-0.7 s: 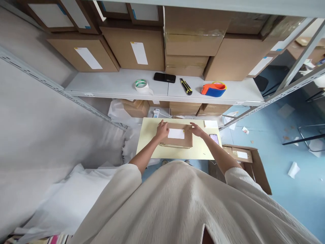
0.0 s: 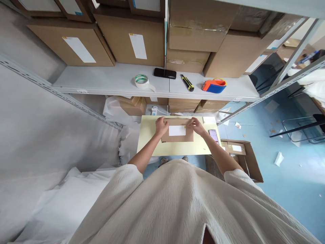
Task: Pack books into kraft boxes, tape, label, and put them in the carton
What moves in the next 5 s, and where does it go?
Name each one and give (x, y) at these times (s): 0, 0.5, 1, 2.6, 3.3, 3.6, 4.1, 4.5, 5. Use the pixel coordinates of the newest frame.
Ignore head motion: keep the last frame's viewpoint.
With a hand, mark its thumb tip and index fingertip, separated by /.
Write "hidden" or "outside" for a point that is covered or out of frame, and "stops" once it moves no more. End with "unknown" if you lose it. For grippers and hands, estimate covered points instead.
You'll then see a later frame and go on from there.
flat taped kraft box: (178, 130) (176, 124) stops
left hand: (166, 122)/(165, 117) (164, 132)/(164, 126) (172, 129)/(173, 122) (203, 130)/(206, 127) (206, 128)/(206, 126) (207, 127)/(207, 124) (207, 128)/(207, 124) (207, 124)/(208, 122) (201, 117)/(202, 119)
right hand: (188, 125)/(190, 118) (188, 132)/(189, 125) (182, 129)/(181, 121) (212, 125)/(210, 124) unknown

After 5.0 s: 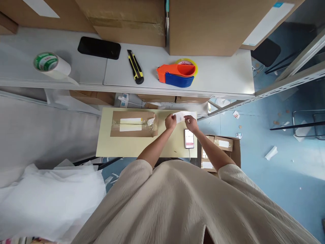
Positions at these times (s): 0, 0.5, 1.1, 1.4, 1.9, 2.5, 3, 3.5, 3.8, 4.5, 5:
white adhesive label: (179, 117) (176, 117) (176, 117) (175, 116) (163, 121) (122, 129) (104, 141) (103, 142) (104, 141) (104, 140) (90, 139)
left hand: (175, 115)/(176, 119) (169, 115)/(171, 118) (169, 115)/(171, 118) (171, 114)/(171, 119) (156, 123)/(156, 125) (122, 139)/(129, 136) (99, 147)/(108, 143) (98, 145)/(107, 142) (100, 145)/(108, 142) (100, 144)/(103, 140) (59, 143)/(52, 143)
right hand: (185, 119)/(182, 117) (181, 121)/(180, 112) (184, 124)/(180, 113) (185, 125)/(182, 112) (178, 122)/(176, 121) (117, 146)/(129, 141) (97, 148)/(108, 147) (92, 151)/(105, 145) (93, 151)/(105, 146) (97, 147)/(105, 145) (89, 138)/(100, 137)

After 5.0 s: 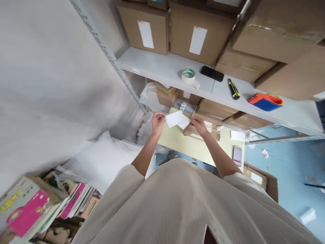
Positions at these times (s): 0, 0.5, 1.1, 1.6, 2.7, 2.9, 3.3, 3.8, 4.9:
white adhesive label: (183, 121) (172, 118) (142, 119) (152, 122) (211, 118) (209, 117) (204, 123) stops
white label backing paper: (172, 120) (129, 124) (136, 127) hidden hidden hidden hidden hidden hidden
left hand: (165, 117)/(162, 115) (125, 125)/(123, 126) (133, 128)/(131, 129) (149, 121)/(147, 121) (201, 119)/(198, 118) (201, 119)/(198, 117) (197, 123)/(197, 121) (197, 125)/(198, 124) (197, 130)/(196, 120)
right hand: (189, 120)/(191, 123) (172, 116)/(175, 119) (149, 123)/(147, 121) (157, 125)/(158, 124) (218, 120)/(218, 125) (218, 120)/(218, 125) (211, 127)/(212, 130) (210, 129)/(209, 131) (203, 131)/(208, 124)

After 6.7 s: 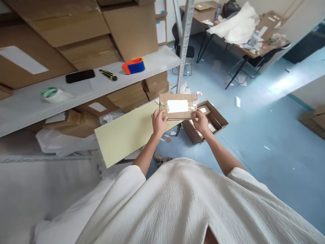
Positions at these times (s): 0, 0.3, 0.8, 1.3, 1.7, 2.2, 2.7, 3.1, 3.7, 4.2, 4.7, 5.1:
flat taped kraft box: (178, 106) (204, 109) (218, 109) (215, 111) (214, 111) (208, 111) (208, 111) (209, 111) (210, 112) (208, 111) (212, 112) (211, 112)
white adhesive label: (178, 106) (202, 109) (217, 110) (214, 113) (212, 113) (208, 113) (207, 113) (207, 113) (209, 114) (206, 113) (210, 113) (209, 114)
left hand: (165, 117)/(165, 111) (188, 116)/(189, 111) (204, 114)/(206, 110) (206, 116)/(205, 114) (208, 117)/(206, 116) (204, 118)/(203, 118) (203, 119)/(202, 118) (203, 116)/(199, 111) (203, 117)/(200, 112) (201, 116)/(198, 111) (207, 118)/(204, 110) (207, 119)/(204, 112)
right hand: (193, 119)/(191, 113) (214, 124)/(213, 118) (225, 124)/(224, 120) (221, 122)/(221, 121) (220, 116)/(220, 117) (213, 113)/(214, 112) (214, 111)/(214, 111) (212, 114)/(216, 113) (207, 115)/(207, 118) (204, 114)/(207, 117) (206, 116)/(209, 119) (206, 117)/(209, 120)

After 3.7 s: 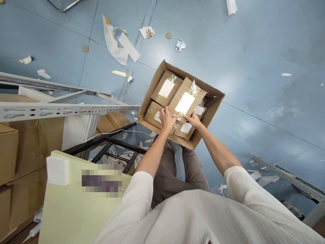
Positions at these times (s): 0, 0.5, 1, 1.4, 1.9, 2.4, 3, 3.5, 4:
flat taped kraft box: (186, 102) (181, 97) (188, 97) (187, 97) (181, 95) (157, 113) (156, 110) stops
white adhesive label: (185, 103) (179, 98) (186, 98) (186, 99) (180, 96) (157, 113) (157, 110) stops
small taped kraft box: (200, 110) (200, 110) (200, 110) (200, 110) (200, 110) (200, 110) (194, 106) (192, 103) (192, 103)
left hand: (178, 115)/(169, 106) (174, 112)/(164, 101) (184, 113)/(173, 99) (186, 114)/(175, 100) (180, 117)/(166, 100) (165, 129)/(148, 116) (168, 118)/(152, 103) stops
right hand: (183, 115)/(186, 110) (177, 110)/(185, 104) (183, 110)/(190, 107) (183, 110)/(190, 108) (178, 113)/(186, 107) (169, 122)/(169, 121) (194, 112)/(196, 106) (190, 108)/(194, 102) (188, 109)/(194, 103)

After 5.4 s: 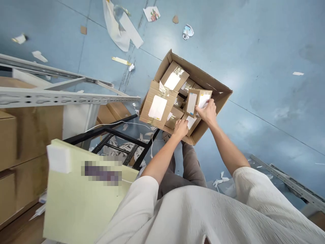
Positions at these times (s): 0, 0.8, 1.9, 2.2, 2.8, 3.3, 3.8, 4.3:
flat taped kraft box: (158, 106) (159, 105) (203, 98) (204, 95) (201, 92) stops
white adhesive label: (157, 108) (159, 106) (202, 98) (202, 96) (201, 93) stops
small taped kraft box: (198, 102) (191, 125) (192, 123) (192, 123) (191, 123) (192, 107) (186, 94) (182, 100)
left hand: (186, 126)/(188, 123) (169, 119)/(155, 108) (188, 102)/(190, 89) (192, 97)/(195, 86) (175, 110)/(178, 100) (175, 108)/(177, 102) (176, 103)/(175, 91) (176, 115)/(179, 105)
right hand: (196, 107)/(205, 102) (189, 116)/(191, 111) (213, 105)/(217, 104) (209, 106)/(214, 105) (186, 120)/(196, 113) (190, 108)/(201, 95) (186, 103)/(197, 85) (183, 115)/(183, 105)

